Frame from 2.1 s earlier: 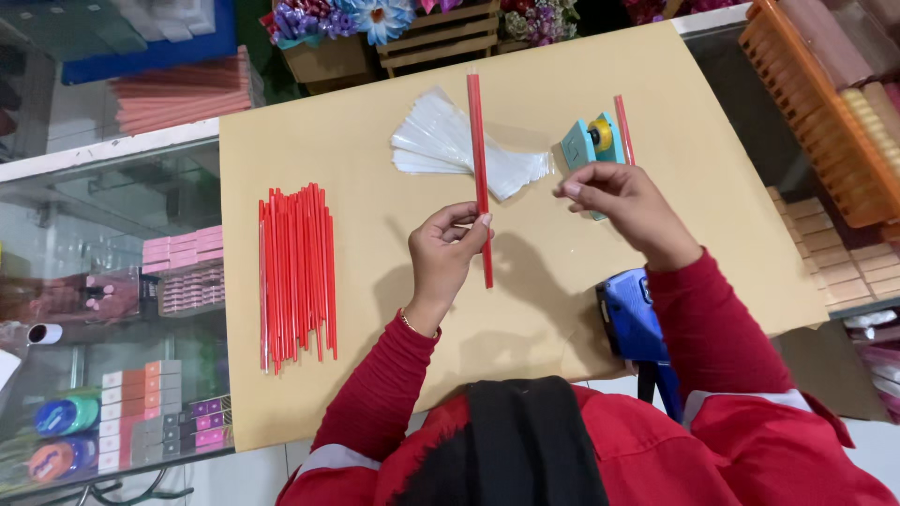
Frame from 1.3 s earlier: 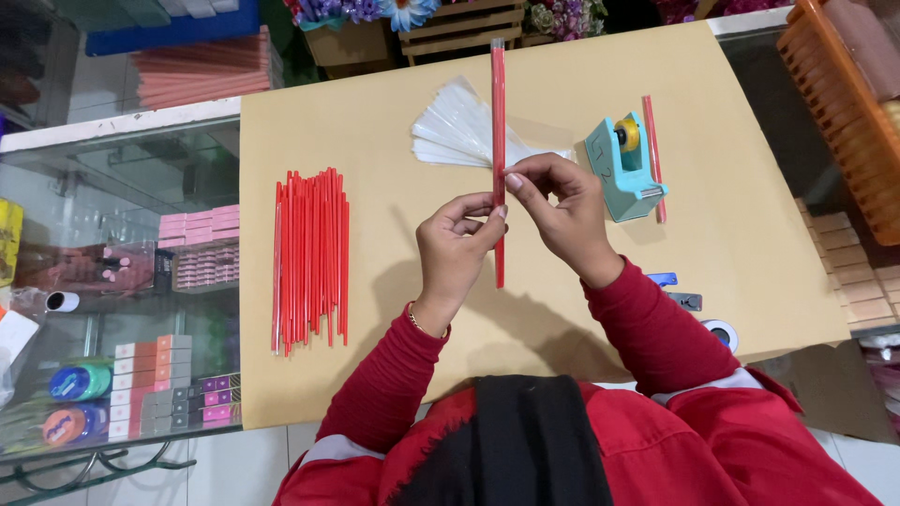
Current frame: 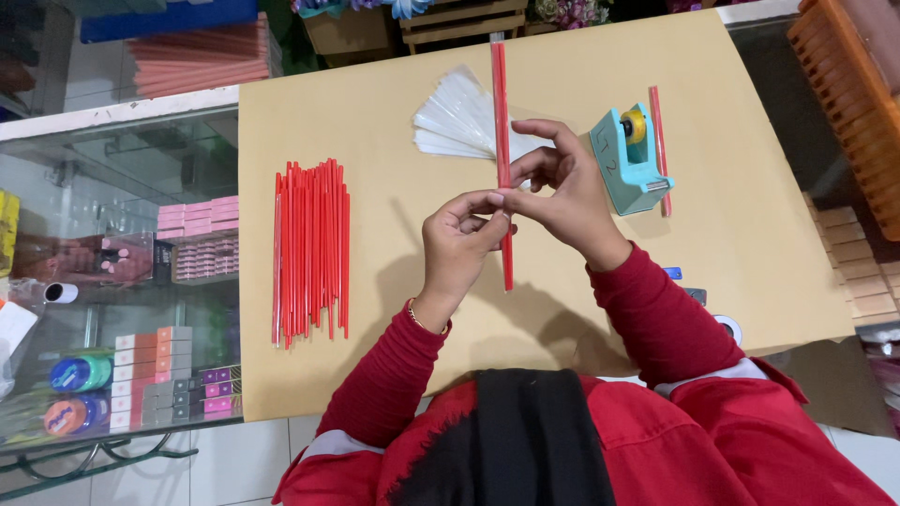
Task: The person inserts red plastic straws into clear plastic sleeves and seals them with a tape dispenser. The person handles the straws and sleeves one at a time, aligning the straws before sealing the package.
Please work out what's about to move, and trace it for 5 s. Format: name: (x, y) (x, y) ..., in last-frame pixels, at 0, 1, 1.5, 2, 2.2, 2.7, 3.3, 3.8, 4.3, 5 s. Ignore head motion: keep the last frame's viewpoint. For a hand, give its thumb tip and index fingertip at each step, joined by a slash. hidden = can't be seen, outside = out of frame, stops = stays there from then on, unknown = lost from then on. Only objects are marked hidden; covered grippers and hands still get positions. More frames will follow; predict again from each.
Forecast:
red straws in clear sleeve: (503, 167) (513, 189) (511, 184) (518, 183) (519, 183) (503, 204) (507, 228) (507, 235) (509, 243) (497, 237)
left hand: (507, 214)/(504, 196) (511, 228)/(516, 217) (511, 222)/(512, 208) (510, 227)/(507, 214) (510, 228)/(507, 213) (509, 197)/(504, 181) (513, 213)/(514, 203) (511, 190)/(520, 185) (519, 199)/(522, 194) (511, 193)/(508, 187)
right hand: (492, 198)/(517, 126) (512, 193)/(506, 190) (504, 212)/(505, 188) (512, 148)/(525, 129) (518, 138)/(530, 132) (493, 169)/(507, 159) (523, 142)/(512, 136) (520, 159)/(511, 155) (514, 167)/(505, 158) (519, 143)/(516, 140)

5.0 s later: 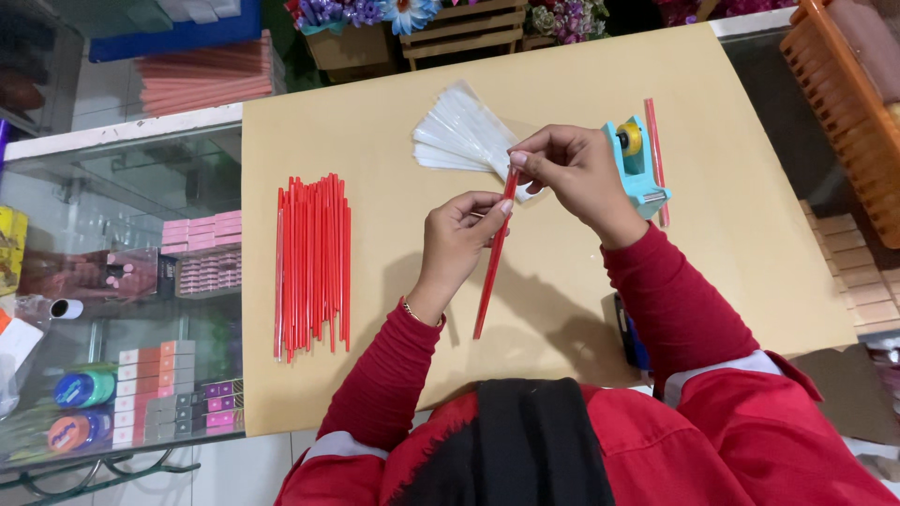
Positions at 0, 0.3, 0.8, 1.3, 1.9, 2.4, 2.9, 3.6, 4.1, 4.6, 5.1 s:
red straws in clear sleeve: (496, 249) (501, 247) (500, 250) (499, 252) (504, 248) (498, 245) (496, 245) (493, 245) (498, 252) (497, 247) (499, 275)
left hand: (509, 206)/(507, 199) (511, 207)/(508, 201) (507, 213)/(507, 210) (506, 215)/(506, 214) (508, 213)/(507, 212) (501, 209)/(496, 205) (496, 211)/(494, 205) (494, 212)/(491, 205) (503, 219)/(500, 212) (498, 214)/(497, 205) (505, 225)/(509, 217)
right hand: (516, 157)/(513, 154) (602, 122)/(599, 117) (666, 179)/(661, 186) (666, 186)/(657, 190) (657, 207)/(653, 209) (625, 213)/(623, 213) (513, 182)/(512, 177) (504, 177)/(509, 175) (504, 171)/(529, 138) (488, 195)/(503, 145) (503, 198)/(498, 194)

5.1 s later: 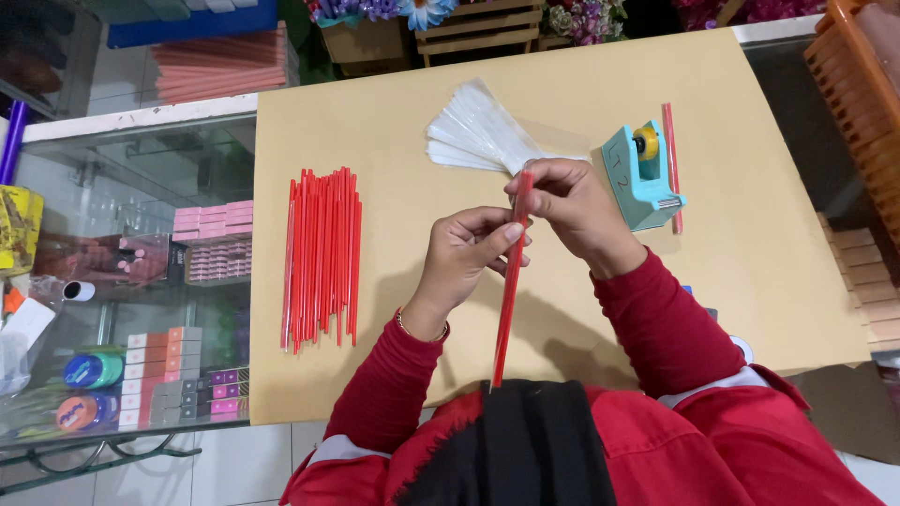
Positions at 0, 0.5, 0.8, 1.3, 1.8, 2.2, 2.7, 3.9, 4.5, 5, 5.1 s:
red straws in clear sleeve: (512, 275) (512, 273) (513, 261) (520, 249) (527, 246) (527, 244) (527, 250) (521, 235) stops
right hand: (520, 198)/(514, 194) (519, 238)/(515, 201) (522, 178)/(515, 182) (533, 156)/(522, 162) (533, 165)/(527, 168) (643, 156)/(642, 153) (680, 189)/(677, 194) (669, 213)/(662, 213) (623, 243)/(623, 242) (535, 198)/(534, 193) (527, 200)/(527, 193)

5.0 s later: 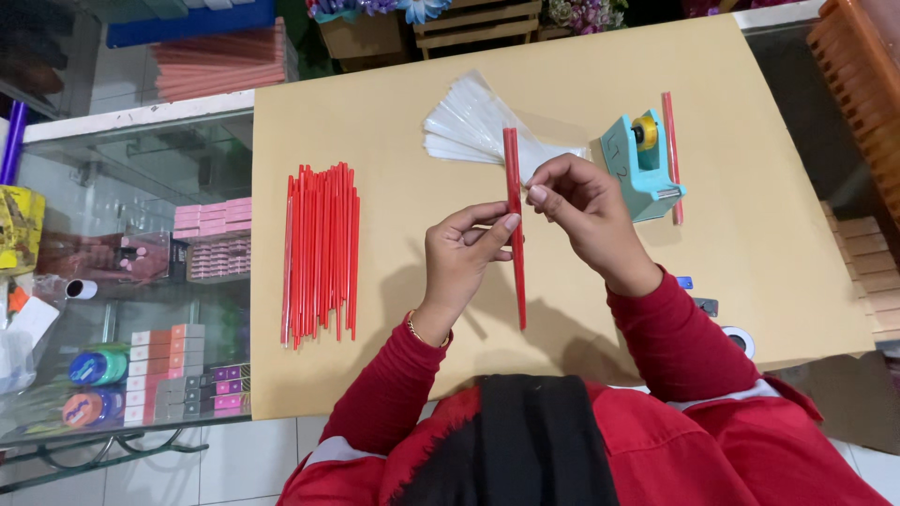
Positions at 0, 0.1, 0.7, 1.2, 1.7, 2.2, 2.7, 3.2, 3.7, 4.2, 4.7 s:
red straws in clear sleeve: (516, 226) (514, 226) (512, 227) (518, 225) (525, 210) (526, 216) (526, 236) (512, 213) (453, 179) (454, 172) (470, 147)
left hand: (514, 217)/(510, 203) (513, 216)/(509, 204) (510, 214)/(506, 201) (516, 219)/(512, 202) (527, 236)/(522, 216) (528, 236)/(523, 220) (528, 245)/(532, 234) (519, 231)/(515, 214) (464, 189)/(456, 182) (471, 193)/(456, 177) (498, 221)/(497, 211)
right hand: (531, 189)/(530, 183) (522, 190)/(523, 184) (519, 190)/(523, 184) (511, 188)/(527, 174) (517, 176)/(526, 174) (519, 178)/(525, 175) (531, 210)/(532, 189) (568, 162)/(518, 170) (500, 262)/(499, 238) (501, 247)/(498, 232) (511, 231)/(517, 202)

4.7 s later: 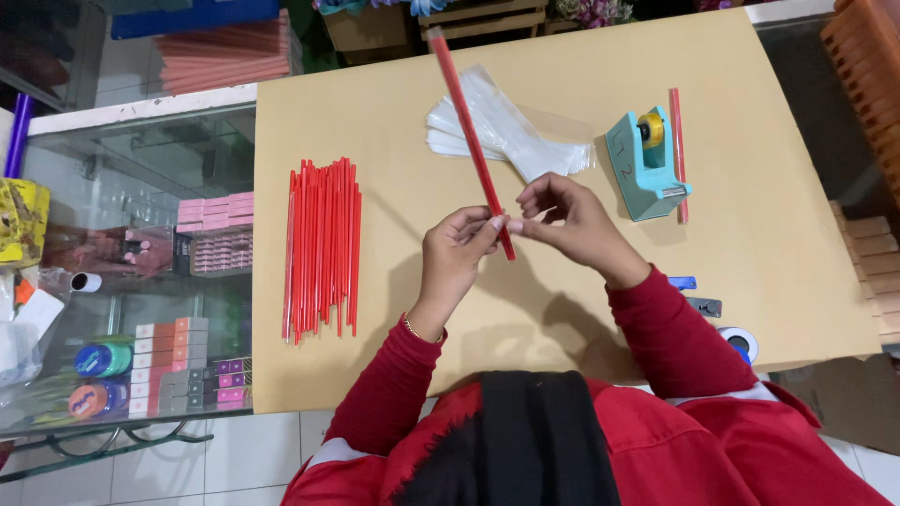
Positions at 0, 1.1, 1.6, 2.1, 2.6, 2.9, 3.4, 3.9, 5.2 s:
red straws in clear sleeve: (474, 145) (544, 131) (556, 125) (550, 126) (556, 129) (553, 129) (544, 123) (530, 113) (516, 117)
left hand: (500, 220)/(499, 210) (513, 247)/(512, 228) (515, 243)/(515, 233) (509, 241)/(510, 232) (512, 244)/(512, 234) (512, 246)/(511, 235) (508, 241)/(509, 232) (503, 234)/(500, 223) (503, 237)/(499, 225)
right hand: (514, 231)/(521, 201) (528, 172)/(531, 170) (539, 161)/(540, 159) (675, 172)/(677, 175) (699, 190)/(678, 188) (676, 183)/(673, 191) (682, 207)/(677, 211) (619, 216)/(618, 220) (510, 180)/(518, 178)

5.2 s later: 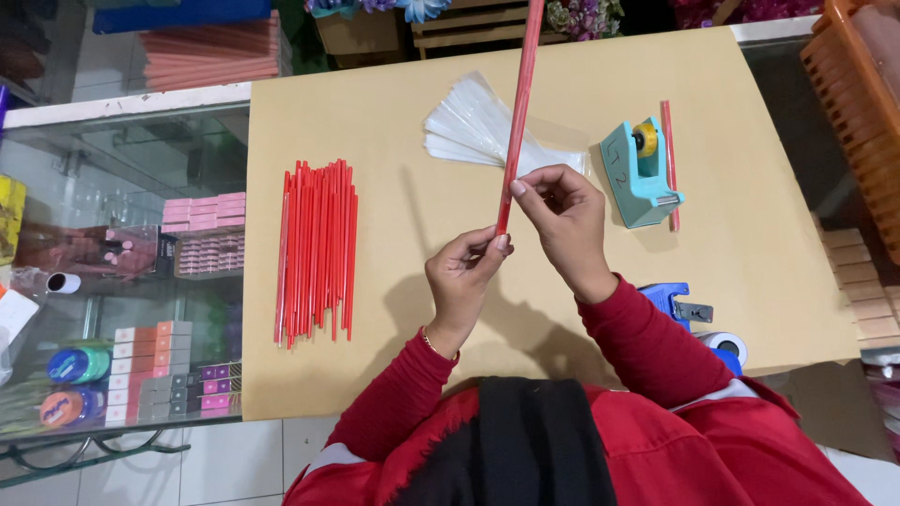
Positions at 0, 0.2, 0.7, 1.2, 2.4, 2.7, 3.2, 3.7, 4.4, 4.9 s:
red straws in clear sleeve: (519, 119) (523, 120) (526, 118) (535, 122) (437, 151) (448, 156) (466, 159) (469, 161) (465, 158) (432, 154)
left hand: (504, 239)/(499, 227) (505, 243)/(501, 231) (508, 244)/(505, 233) (503, 245)/(508, 237) (480, 210)/(478, 195) (490, 210)/(477, 188) (501, 220)/(494, 193) (500, 220)/(493, 195) (500, 218)/(493, 194) (482, 203)/(467, 179)
right hand: (512, 182)/(520, 181) (506, 186)/(529, 164) (495, 209)/(538, 142) (516, 187)/(515, 152) (501, 258)/(495, 225) (560, 226)/(554, 210) (678, 188)/(677, 186) (670, 187)/(671, 193) (674, 208)/(670, 213) (630, 235)/(638, 231)

